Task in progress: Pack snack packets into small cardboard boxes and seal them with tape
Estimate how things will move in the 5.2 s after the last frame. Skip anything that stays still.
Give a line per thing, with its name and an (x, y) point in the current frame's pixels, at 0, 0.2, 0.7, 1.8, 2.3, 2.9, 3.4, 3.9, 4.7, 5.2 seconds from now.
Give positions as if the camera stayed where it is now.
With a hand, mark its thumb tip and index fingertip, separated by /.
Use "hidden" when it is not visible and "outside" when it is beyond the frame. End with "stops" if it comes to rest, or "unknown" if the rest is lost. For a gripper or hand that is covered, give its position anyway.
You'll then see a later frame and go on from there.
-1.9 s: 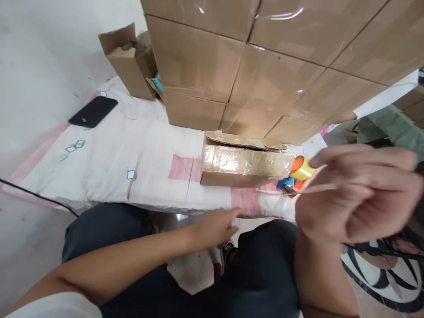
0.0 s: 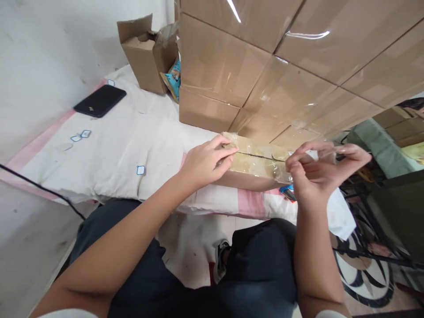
small taped cardboard box: (252, 164) (250, 165) (249, 163) (249, 164) (255, 166) (250, 158) (251, 158) (251, 159) (251, 156) (251, 155)
strip of clear tape: (311, 159) (312, 158) (304, 159) (306, 176) (311, 184) (299, 176) (295, 181) (306, 182) (290, 173) (292, 172)
left hand: (229, 158)/(236, 153) (226, 160)/(235, 154) (226, 160)/(236, 155) (235, 166)/(248, 166) (254, 177)/(257, 170) (275, 186)/(270, 161) (275, 181)/(266, 164) (273, 183)/(265, 167) (273, 184)/(267, 167) (272, 177)/(267, 164)
right hand: (285, 163)/(329, 162) (289, 161)/(332, 157) (280, 169)/(320, 156) (284, 176)/(304, 177) (293, 184)/(316, 187) (289, 179)/(298, 179) (292, 184)/(293, 191) (300, 184)/(302, 189) (293, 177)/(288, 181) (294, 174)/(289, 176)

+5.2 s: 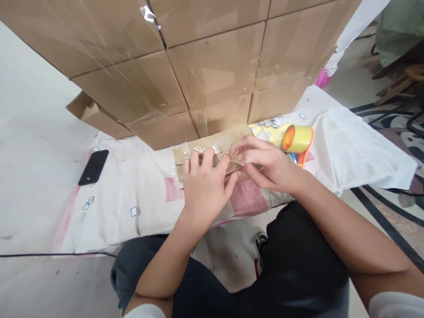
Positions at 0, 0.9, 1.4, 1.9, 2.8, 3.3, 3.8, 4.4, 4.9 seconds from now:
small taped cardboard box: (217, 152) (222, 162) (220, 173) (232, 168) (236, 169) (236, 171) (237, 176) (231, 177) (251, 187)
strip of clear tape: (237, 162) (233, 158) (220, 169) (222, 162) (223, 165) (227, 166) (226, 171) hidden hidden
left hand: (235, 170)/(228, 157) (228, 178)/(232, 165) (217, 192)/(212, 168) (218, 200)/(216, 174) (220, 203)/(219, 176) (219, 203)/(218, 178) (219, 205)/(220, 180) (216, 208)/(215, 181) (215, 210)/(189, 197)
right hand: (241, 163)/(236, 168) (233, 137)/(230, 141) (222, 153)/(218, 138) (222, 148)/(218, 133) (223, 156)/(225, 151) (228, 165)/(237, 158) (223, 163)/(247, 166) (258, 190)/(250, 145) (282, 231)/(302, 188)

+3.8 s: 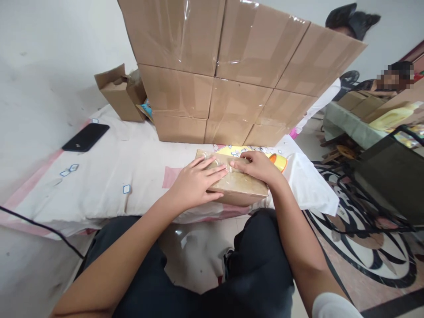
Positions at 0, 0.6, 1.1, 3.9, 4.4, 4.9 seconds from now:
small taped cardboard box: (232, 178) (227, 177) (240, 185) (307, 140) stops
left hand: (221, 192)/(226, 173) (220, 193)/(225, 171) (218, 195)/(217, 169) unknown
right hand: (232, 161)/(247, 168) (256, 181)/(252, 154) (265, 215)/(282, 185) unknown

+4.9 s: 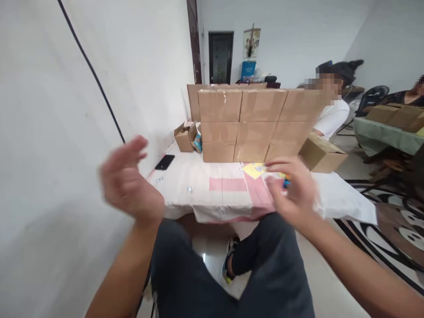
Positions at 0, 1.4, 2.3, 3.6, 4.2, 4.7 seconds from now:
small brown cardboard box: (185, 138) (180, 156) (239, 174) hidden (238, 167) (238, 165)
blue and white snack packet: (197, 142) (230, 158) (255, 159) (233, 163) (235, 166) (237, 171)
left hand: (145, 159)/(143, 146) (184, 179)/(160, 166) (219, 162)/(221, 156) unknown
right hand: (249, 176)/(246, 170) (240, 162)/(245, 163) (271, 156)/(273, 155) (246, 161)/(242, 157) (249, 161)/(247, 155) (252, 158)/(249, 153)

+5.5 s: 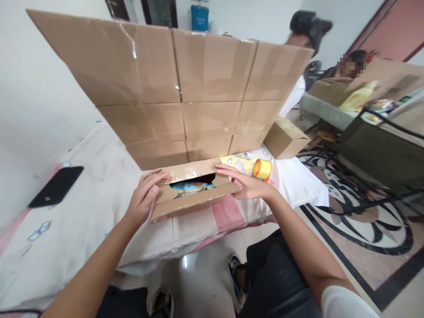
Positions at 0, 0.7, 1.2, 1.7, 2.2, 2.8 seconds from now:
left hand: (157, 187)/(168, 176) (169, 188)/(177, 188) (168, 189)/(176, 187) stops
right hand: (228, 191)/(215, 171) (225, 179)/(220, 160) (224, 178)/(220, 163) stops

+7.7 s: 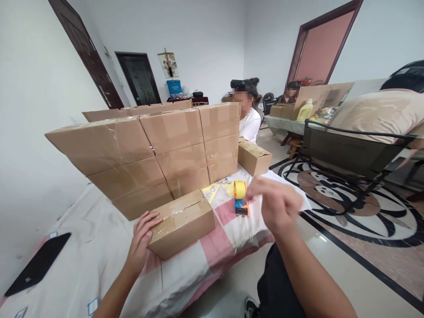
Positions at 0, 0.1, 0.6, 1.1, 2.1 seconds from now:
small brown cardboard box: (180, 224) (180, 224) (184, 219) (199, 215) (199, 215)
orange tape dispenser with yellow roll: (241, 197) (241, 197) (239, 197) (241, 191) (258, 191)
left hand: (149, 230)/(160, 221) (149, 231)/(160, 221) (151, 226)/(162, 219) (195, 224)/(197, 222) (251, 206)/(248, 219)
right hand: (266, 196)/(246, 206) (252, 172)/(245, 174) (233, 192)/(237, 191) (232, 191)/(232, 186) (259, 187)/(253, 202)

